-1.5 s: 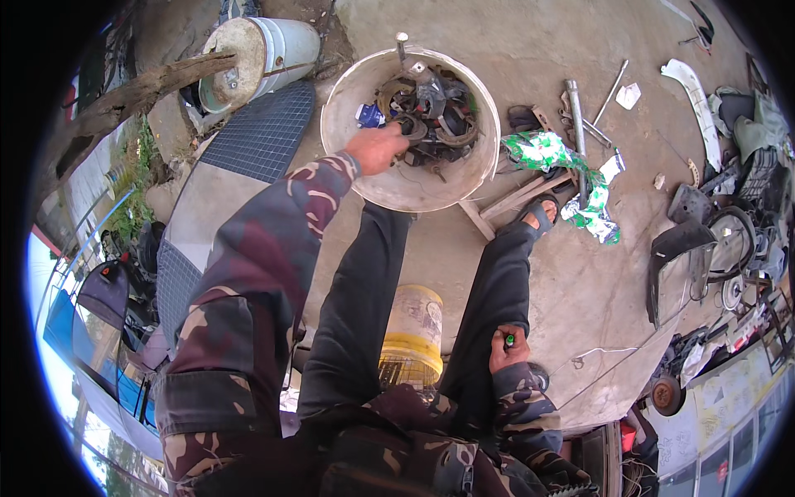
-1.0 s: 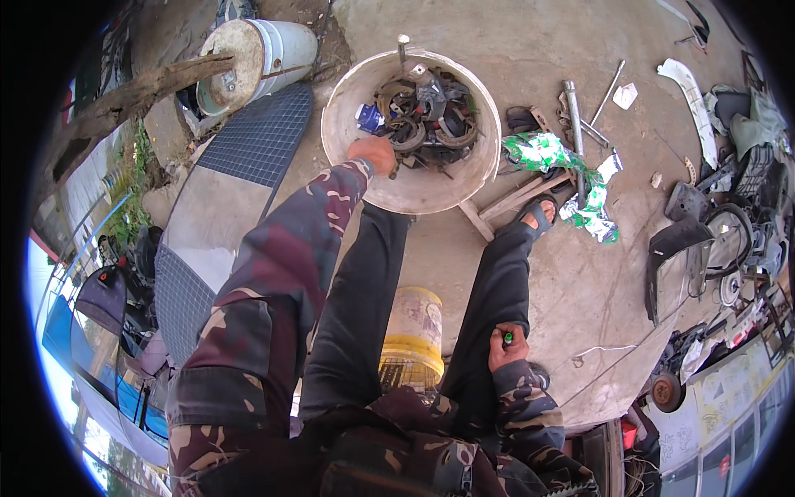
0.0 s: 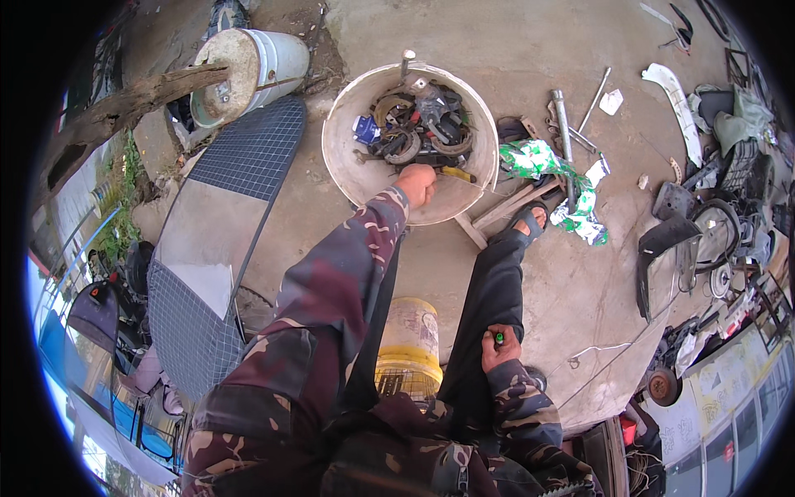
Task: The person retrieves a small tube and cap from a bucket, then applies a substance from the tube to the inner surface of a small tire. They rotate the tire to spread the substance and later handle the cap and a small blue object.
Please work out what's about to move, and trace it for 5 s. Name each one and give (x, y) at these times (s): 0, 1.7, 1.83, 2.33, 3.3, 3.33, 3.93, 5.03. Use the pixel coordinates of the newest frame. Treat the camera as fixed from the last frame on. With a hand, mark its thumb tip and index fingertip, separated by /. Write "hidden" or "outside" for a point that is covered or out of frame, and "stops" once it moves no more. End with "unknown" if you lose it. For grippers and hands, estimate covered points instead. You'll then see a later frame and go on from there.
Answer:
yellow-handled pliers: (455, 173) (417, 137) (409, 145) (388, 212) (390, 315) (401, 310) (395, 289) outside
small glue tube with green cap: (499, 338) (496, 340) (496, 338) (514, 322) (539, 414) (546, 413) hidden (760, 264)
left hand: (433, 176)/(436, 179) (411, 144)/(416, 153) (400, 153)/(406, 160) (375, 221)/(375, 222) (394, 292)/(379, 271) (402, 288)/(386, 268) (433, 226)/(403, 207) outside
right hand: (488, 332)/(492, 329) (487, 335)/(489, 331) (490, 334)/(490, 329) (511, 320)/(512, 313) (535, 420)/(533, 400) (543, 419)/(543, 399) (664, 379)/(656, 377) (766, 254)/(758, 256)

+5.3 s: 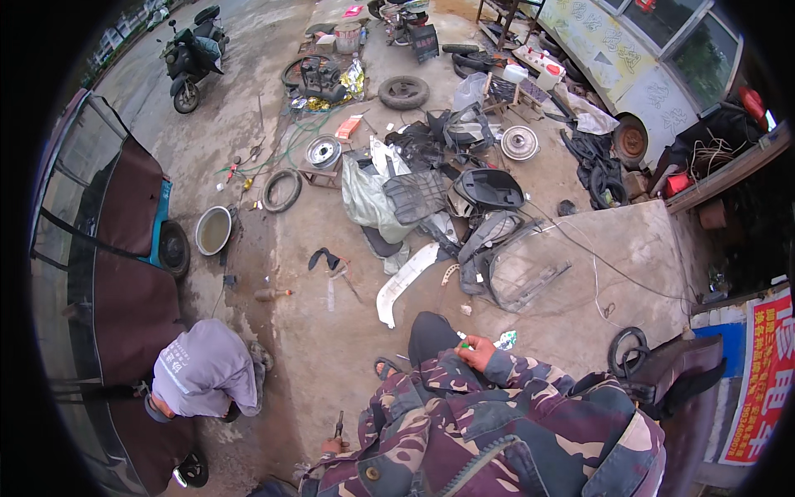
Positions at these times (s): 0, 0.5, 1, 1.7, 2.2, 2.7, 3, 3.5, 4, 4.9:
yellow-handled pliers: (339, 427) (335, 372) (358, 324) (374, 314) (385, 309) (385, 309) (385, 309) (385, 309) (385, 309) hidden
small glue tube with green cap: (466, 345) (453, 302) (480, 354) hidden hidden (460, 293) (445, 266) (409, 277) (368, 284) (359, 296)
left hand: (337, 433)/(339, 436) (332, 383)/(334, 385) (355, 330)/(358, 331) (372, 327)/(367, 327) (350, 330)/(347, 333) (314, 386)/(321, 397) (370, 423)/(372, 426) (363, 425)/(360, 426) (365, 434)/(364, 435) (336, 427)/(338, 431)
right hand: (455, 351)/(459, 355) (441, 306)/(444, 311) (469, 356)/(470, 363) (452, 374)/(452, 381) (452, 336)/(452, 343) (450, 295)/(453, 300) (433, 272)/(438, 275) (399, 283)/(406, 286) (359, 292)/(365, 294) (348, 300)/(355, 304)

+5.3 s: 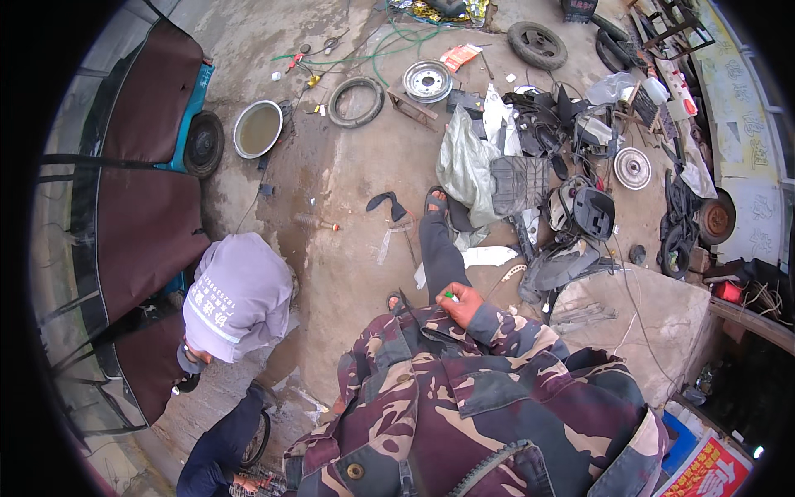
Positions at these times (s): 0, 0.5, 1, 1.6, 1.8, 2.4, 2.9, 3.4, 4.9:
small glue tube with green cap: (450, 296) (481, 213) (477, 195) (461, 176) (453, 154) (469, 125) hidden hidden (422, 33)
blue mushroom tire plug patch: hidden hidden hidden hidden hidden hidden hidden (433, 67) (384, 57)
left hand: (354, 372)/(355, 375) (354, 315)/(356, 322) (346, 294)/(348, 302) (291, 240)/(292, 248) (287, 193)/(288, 200) (309, 81)/(306, 88) (384, 39)/(381, 41) (421, 62)/(420, 61) (415, 26)/(413, 31)
right hand: (437, 298)/(441, 301) (466, 214)/(470, 221) (463, 196)/(466, 202) (448, 173)/(450, 180) (442, 152)/(444, 160) (461, 120)/(459, 125) (376, 148)/(374, 151) (323, 107)/(319, 108) (431, 27)/(432, 31)

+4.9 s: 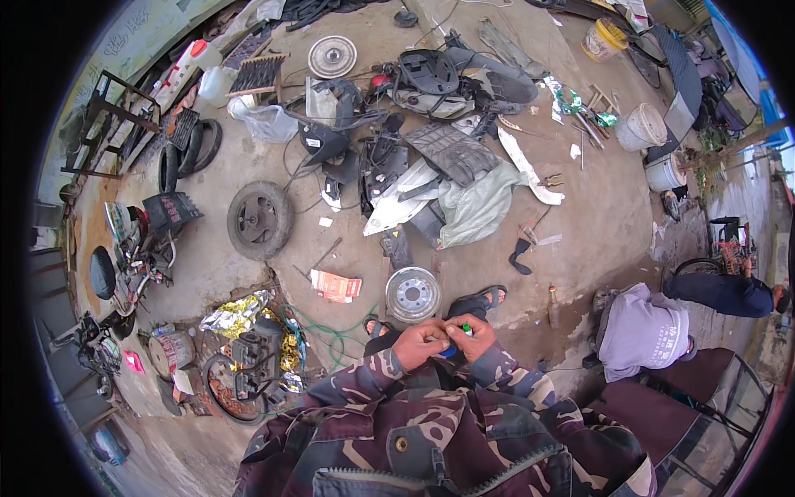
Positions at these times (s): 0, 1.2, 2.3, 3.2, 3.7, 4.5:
small glue tube with green cap: (466, 329) (643, 292) (687, 232) (709, 244) (708, 251) (722, 244)
blue mushroom tire plug patch: (447, 349) (586, 274) (618, 228) (648, 258) (643, 249) (669, 262)
left hand: (446, 344)/(448, 343) (546, 244)/(546, 243) (686, 201)/(689, 197) (653, 176)/(641, 170) (680, 185)/(675, 181) (720, 234)/(719, 240)
right hand: (450, 327)/(447, 323) (655, 271)/(649, 268) (684, 222)/(681, 221) (709, 239)/(706, 238) (708, 245)/(707, 243) (723, 240)/(720, 243)

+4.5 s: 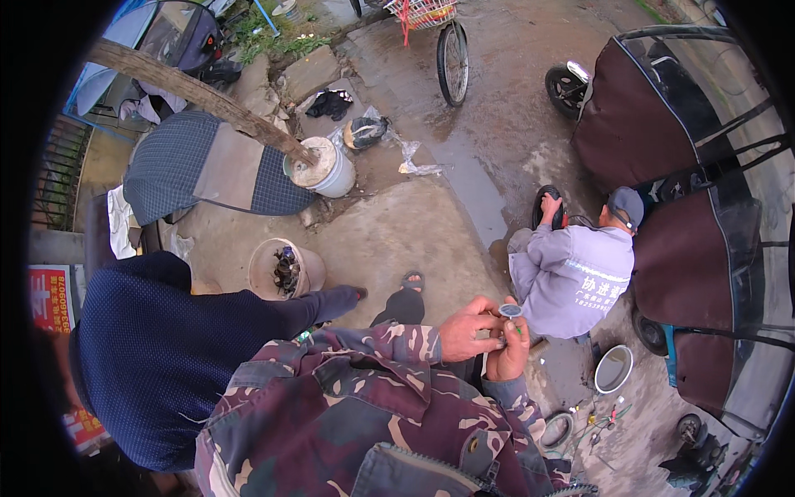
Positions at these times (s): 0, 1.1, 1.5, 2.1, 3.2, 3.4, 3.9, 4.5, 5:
small glue tube with green cap: (517, 331) (459, 263) (460, 272) (454, 322) (443, 315) (429, 319) (412, 328) (406, 338) (381, 322)
blue mushroom tire plug patch: (509, 311) (541, 343) (540, 348) (508, 316) (522, 344) (522, 353) (505, 347) (495, 336) (471, 331)
left hand: (498, 344)/(506, 325) (445, 250)/(471, 259) (452, 273)/(470, 271) (453, 330)/(461, 325) (442, 324)/(443, 321) (431, 326)/(430, 324) (413, 335)/(413, 333) (406, 343)/(408, 340) (379, 329)/(382, 326)
right hand: (508, 325)/(508, 304) (533, 352)/(532, 342) (536, 360)/(532, 350) (507, 323)/(496, 317) (530, 343)/(513, 360) (532, 349)/(514, 366) (515, 346)/(501, 348) (498, 338)/(488, 332) (477, 333)/(461, 333)

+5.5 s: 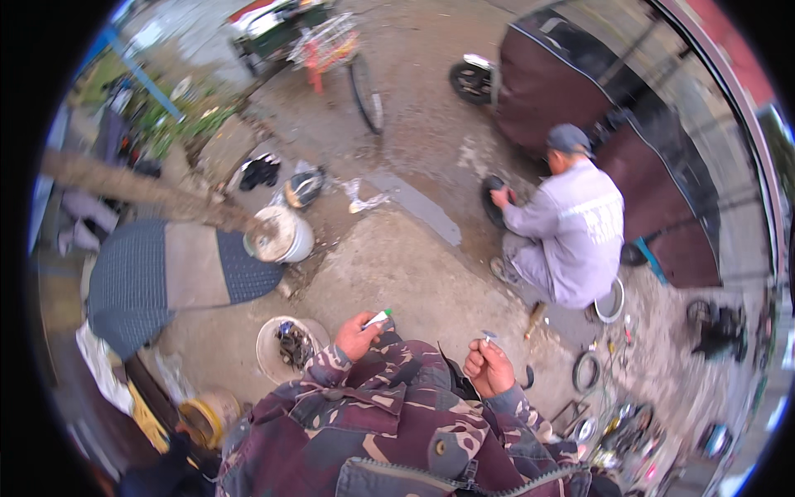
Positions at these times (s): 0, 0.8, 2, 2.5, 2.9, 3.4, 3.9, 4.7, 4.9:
small glue tube with green cap: (378, 319) (468, 361) (539, 345) (558, 357) (519, 399) (510, 432) (508, 441) (516, 427) (513, 422)
blue mushroom tire plug patch: (488, 337) (531, 413) (506, 461) (521, 434) (457, 445) (423, 465) (460, 441) (452, 417) (441, 418)
small black tire: (496, 201) (496, 201) (496, 201) (539, 394) (499, 418) (501, 446) (505, 446) (506, 439) (504, 436)
left hand: (378, 326)/(380, 322) (465, 366)/(466, 363) (538, 344)/(541, 349) (553, 354)/(555, 367) (520, 395)/(517, 401) (511, 429)/(510, 434) (507, 440)/(508, 443) (517, 426)/(514, 429) (514, 420)/(511, 422)
right hand: (483, 342)/(471, 347) (529, 413)/(518, 409) (508, 457)/(502, 446) (521, 434)/(510, 425) (458, 444)/(450, 434) (424, 466)/(431, 455) (462, 440)/(463, 432) (453, 417)/(447, 415) (443, 417)/(437, 416)

